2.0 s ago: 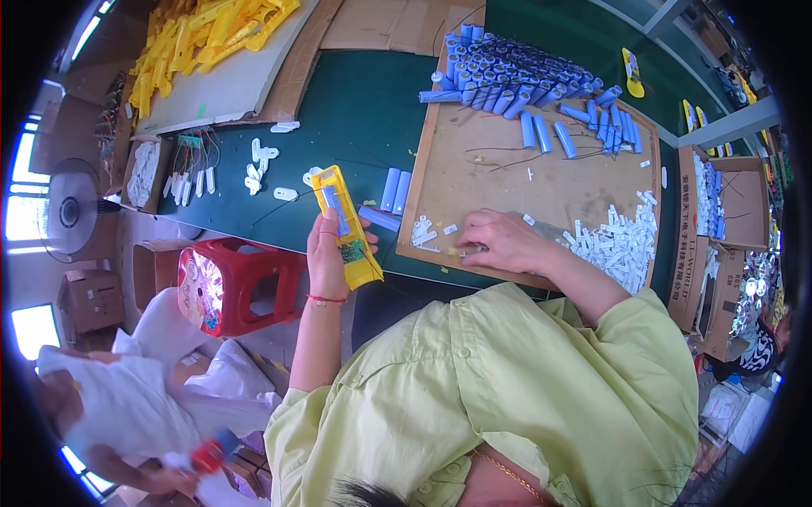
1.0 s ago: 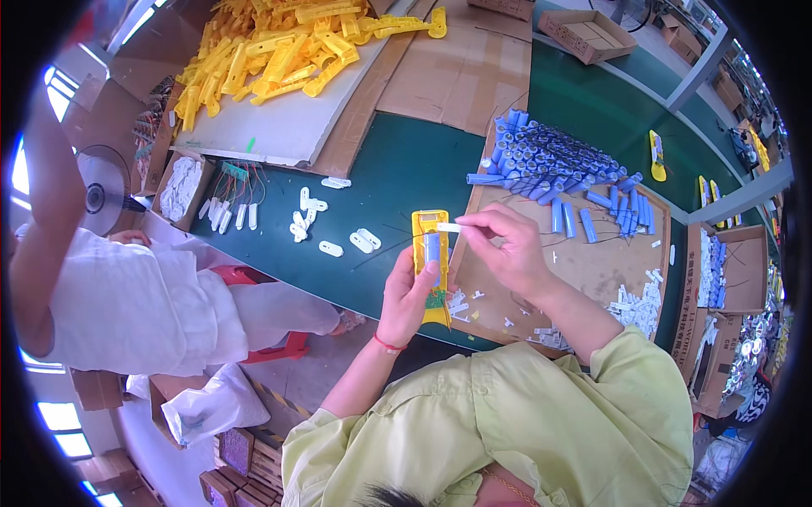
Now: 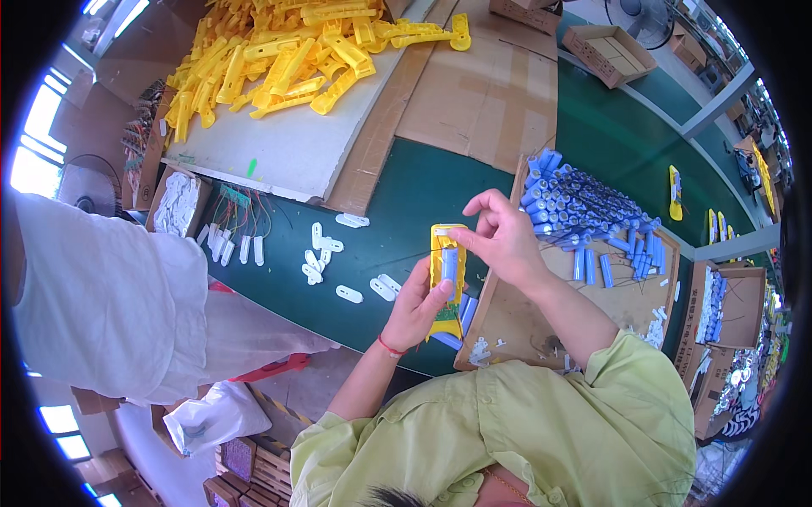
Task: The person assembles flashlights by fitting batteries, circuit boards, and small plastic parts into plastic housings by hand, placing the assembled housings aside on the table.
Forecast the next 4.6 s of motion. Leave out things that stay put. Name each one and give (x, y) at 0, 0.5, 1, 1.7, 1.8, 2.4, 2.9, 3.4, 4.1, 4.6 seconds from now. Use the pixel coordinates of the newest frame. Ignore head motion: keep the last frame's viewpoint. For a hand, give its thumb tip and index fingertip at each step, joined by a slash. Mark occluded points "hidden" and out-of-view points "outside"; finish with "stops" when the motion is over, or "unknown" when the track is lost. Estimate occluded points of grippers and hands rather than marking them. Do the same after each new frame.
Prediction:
yellow flashlight housing: (447, 279) (523, 120) (594, 145) (618, 159) stops
yellow flashlight housing: (334, 91) (334, 91) (352, 110) (310, 251) (308, 249) (362, 260) (391, 265) (401, 275) (419, 278) (405, 280)
empty yellow flashlight housing: (354, 56) (354, 56) (363, 69) (342, 181) (364, 175) (382, 164) stops
white oval switch cover: (382, 290) (382, 290) (382, 290) (381, 285) (382, 285) (373, 300) (399, 303) (416, 313) (406, 287) (390, 289)
blue cylindrical battery: hidden hidden hidden hidden hidden hidden hidden hidden (519, 227) (507, 287)
left hand: (447, 279)/(450, 259) (405, 131)/(384, 113) (355, 117)/(338, 112) (320, 261)/(317, 247) (322, 264)/(308, 246) (397, 298)/(364, 251) (429, 309)/(386, 255) (431, 312)/(392, 265) (403, 284)/(424, 277) (393, 286)/(413, 271)
right hand: (455, 231)/(471, 217) (532, 155)/(536, 162) (602, 140)/(610, 141) (389, 290)/(399, 270) (390, 289)/(401, 272) (382, 297)/(380, 286) (402, 296)/(411, 289) (416, 305)/(429, 300) (503, 246)/(501, 234) (488, 264)/(504, 257)

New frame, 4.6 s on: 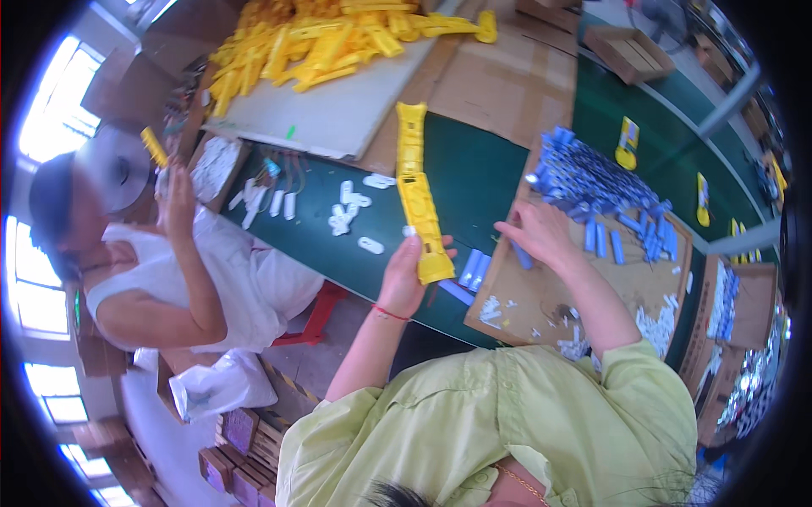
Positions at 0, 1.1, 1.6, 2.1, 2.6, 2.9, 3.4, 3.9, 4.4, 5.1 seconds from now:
yellow flashlight housing: (424, 226) (286, 230) (280, 184) (345, 180) (417, 190) (433, 193) (437, 200) (426, 207) (397, 189) (438, 198)
green circuit board with wires: hidden (267, 171) (341, 177) (409, 198) (431, 234) (440, 237) (443, 241) (437, 228) (436, 232) (436, 238)
left hand: (413, 235)/(433, 227) (302, 234)/(301, 235) (326, 201)/(295, 183) (382, 202)/(361, 187) (351, 205)/(416, 181) (366, 214)/(426, 183) (405, 216)/(438, 195) (424, 221)/(429, 206) (400, 207)/(402, 192) (428, 233)/(431, 192)
right hand: (504, 226)/(519, 222) (270, 175)/(273, 166) (370, 173)/(351, 161) (439, 213)/(431, 190) (466, 251)/(455, 223) (474, 251)/(465, 229) (475, 259)/(469, 236) (452, 240)/(448, 226) (445, 225)/(442, 217) (443, 238)/(435, 219)

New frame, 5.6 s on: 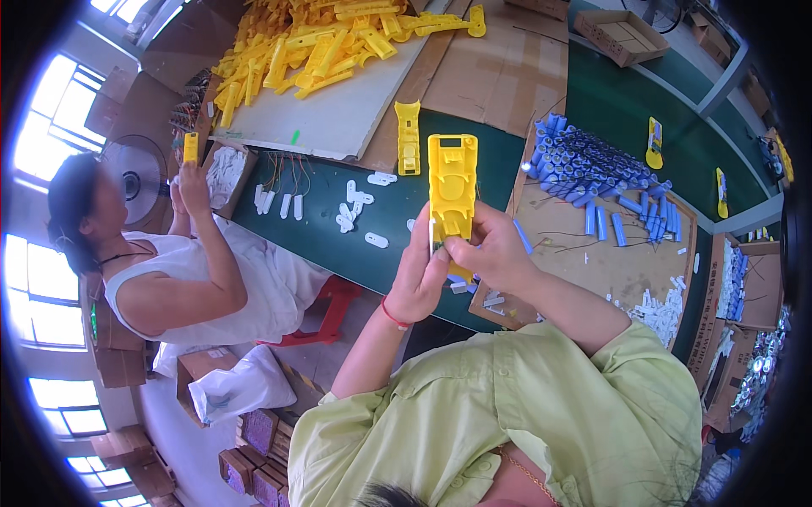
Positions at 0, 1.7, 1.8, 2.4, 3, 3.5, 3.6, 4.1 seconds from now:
yellow flashlight housing: (452, 205) (470, 226) (472, 228) (468, 216) (463, 209) (471, 219) (485, 220) (513, 235)
green circuit board with wires: (448, 250) hidden hidden (457, 253) (468, 249) (477, 247) (491, 250) hidden
left hand: (441, 249)/(436, 196) (477, 257)/(461, 229) (481, 261)/(464, 231) (480, 270)/(460, 209) (463, 223)/(454, 199) (479, 231)/(470, 208) (491, 238)/(480, 209) (515, 252)/(505, 220)
right hand: (449, 242)/(438, 218) (453, 185)/(468, 146) (452, 186)/(465, 145) (508, 152)/(490, 181) (471, 251)/(482, 253) (516, 230)/(525, 223) (508, 229)/(524, 218) (511, 214)/(534, 223)

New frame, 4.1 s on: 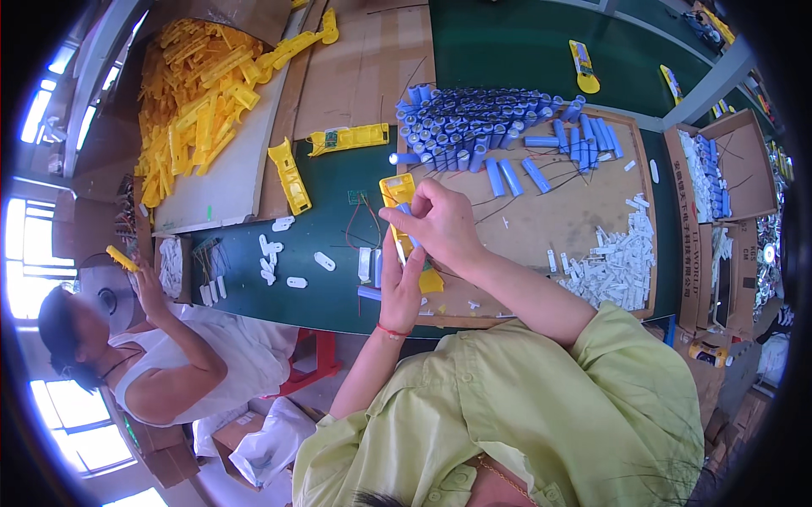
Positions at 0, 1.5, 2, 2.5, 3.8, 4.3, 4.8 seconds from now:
yellow flashlight housing: (409, 232) (390, 243) (430, 247) (452, 235) (448, 213) (416, 154) (523, 68)
green circuit board with wires: hidden (397, 264) (433, 275) (453, 266) (452, 240) (424, 178) (523, 71)
blue cylindrical battery: (409, 224) (381, 224) (427, 230) (452, 221) (448, 198) (410, 137) (523, 54)
small white plastic clip: hidden (509, 267) (513, 238) (487, 194) (434, 156) (390, 99) hidden
left hand: (414, 250)/(397, 219) (377, 229)/(399, 229) (421, 237)/(433, 231) (435, 224)/(461, 220) (445, 206)/(452, 190) (413, 141)/(421, 132) (353, 159)/(348, 139)
right hand: (386, 217)/(418, 215) (522, 271)/(525, 265) (513, 249)/(518, 240) (497, 203)/(493, 187) (448, 148)/(456, 144) (442, 157)/(441, 155) (527, 82)/(535, 87)

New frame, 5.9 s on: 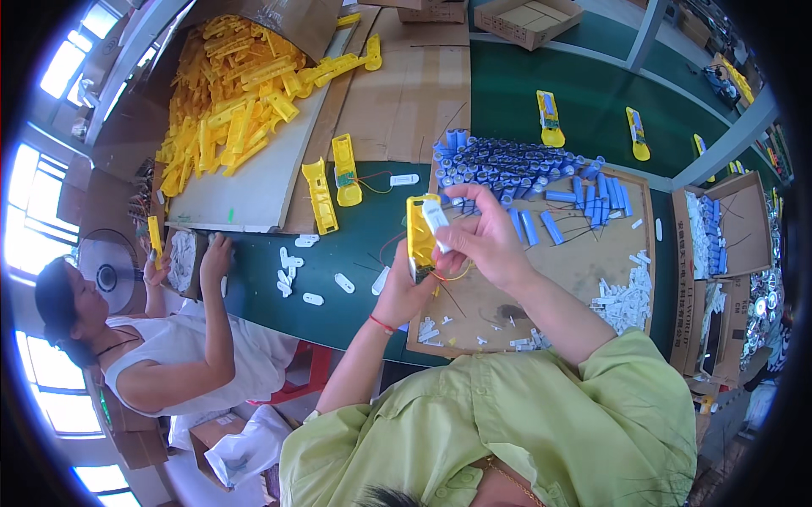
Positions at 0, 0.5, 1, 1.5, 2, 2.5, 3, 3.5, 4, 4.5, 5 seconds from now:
yellow flashlight housing: (424, 237) (459, 261) (459, 272) (436, 241) (432, 248) (441, 253) (449, 266) (447, 289) (424, 268) (456, 271) (466, 274)
blue cylindrical battery: (529, 227) (529, 227) (529, 227) (529, 227) (530, 223) (472, 261) (461, 264) (468, 280) (432, 256) (468, 263) (472, 258)
small white plastic clip: hidden hidden hidden hidden hidden hidden hidden hidden (541, 302) (474, 234) (471, 225)
left hand: (441, 274)/(427, 240) (466, 297)/(447, 266) (459, 315)/(450, 276) (443, 253)/(432, 224) (441, 257)/(438, 237) (452, 267)/(438, 231) (456, 281)/(449, 246) (460, 294)/(465, 284) (403, 251)/(439, 256) (471, 279)/(469, 266) (474, 277)/(470, 259)
right hand: (448, 219)/(449, 209) (461, 205)/(470, 205) (457, 203)/(452, 245) (446, 251)/(460, 257) (509, 234)/(518, 226) (473, 257)/(475, 235) (460, 253)/(470, 240) (484, 280)/(479, 249) (542, 306)/(553, 303) (486, 242)/(479, 225) (473, 226)/(478, 213)

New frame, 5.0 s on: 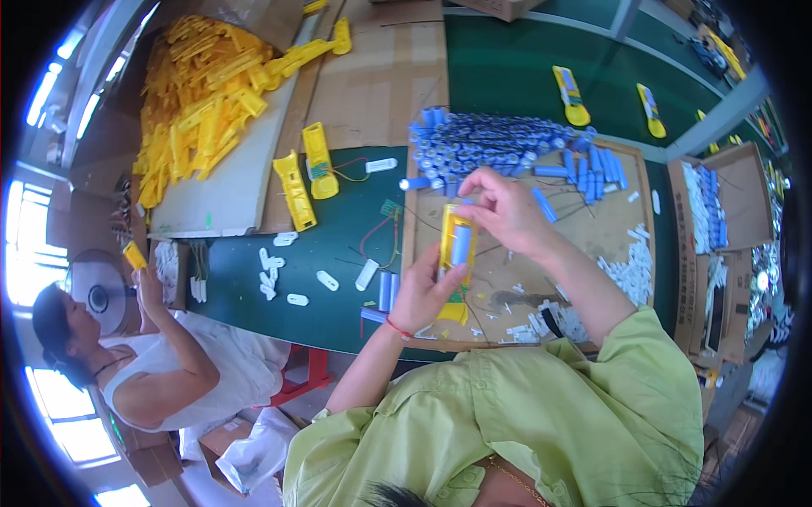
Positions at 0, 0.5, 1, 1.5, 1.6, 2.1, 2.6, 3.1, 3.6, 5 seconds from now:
yellow flashlight housing: (457, 260) (469, 125) (533, 99) (538, 91) stops
blue cylindrical battery: (461, 245) (464, 101) (507, 86) (536, 78) stops
small white plastic clip: (457, 209) (439, 62) hidden hidden hidden hidden hidden hidden hidden hidden
yellow flashlight housing: (320, 160) (320, 160) (332, 159) (304, 203) (294, 195) (390, 232) (432, 267) (448, 287) (428, 234) (447, 254)
left hand: (464, 266)/(458, 246) (402, 145)/(385, 131) (347, 175)/(334, 171) (288, 212)/(318, 193) (310, 216)/(309, 199) (407, 263)/(400, 245) (441, 294)/(440, 277) (447, 321)/(442, 300) (440, 260)/(419, 219) (445, 270)/(443, 244)
right hand: (459, 210)/(463, 196) (467, 159)/(476, 165) (509, 75)/(517, 72) (402, 298)/(383, 280) (419, 272)/(405, 253) (428, 220)/(439, 169) (452, 191)/(454, 194) (433, 206)/(436, 257) (434, 232)/(444, 235) (450, 248)/(462, 231)

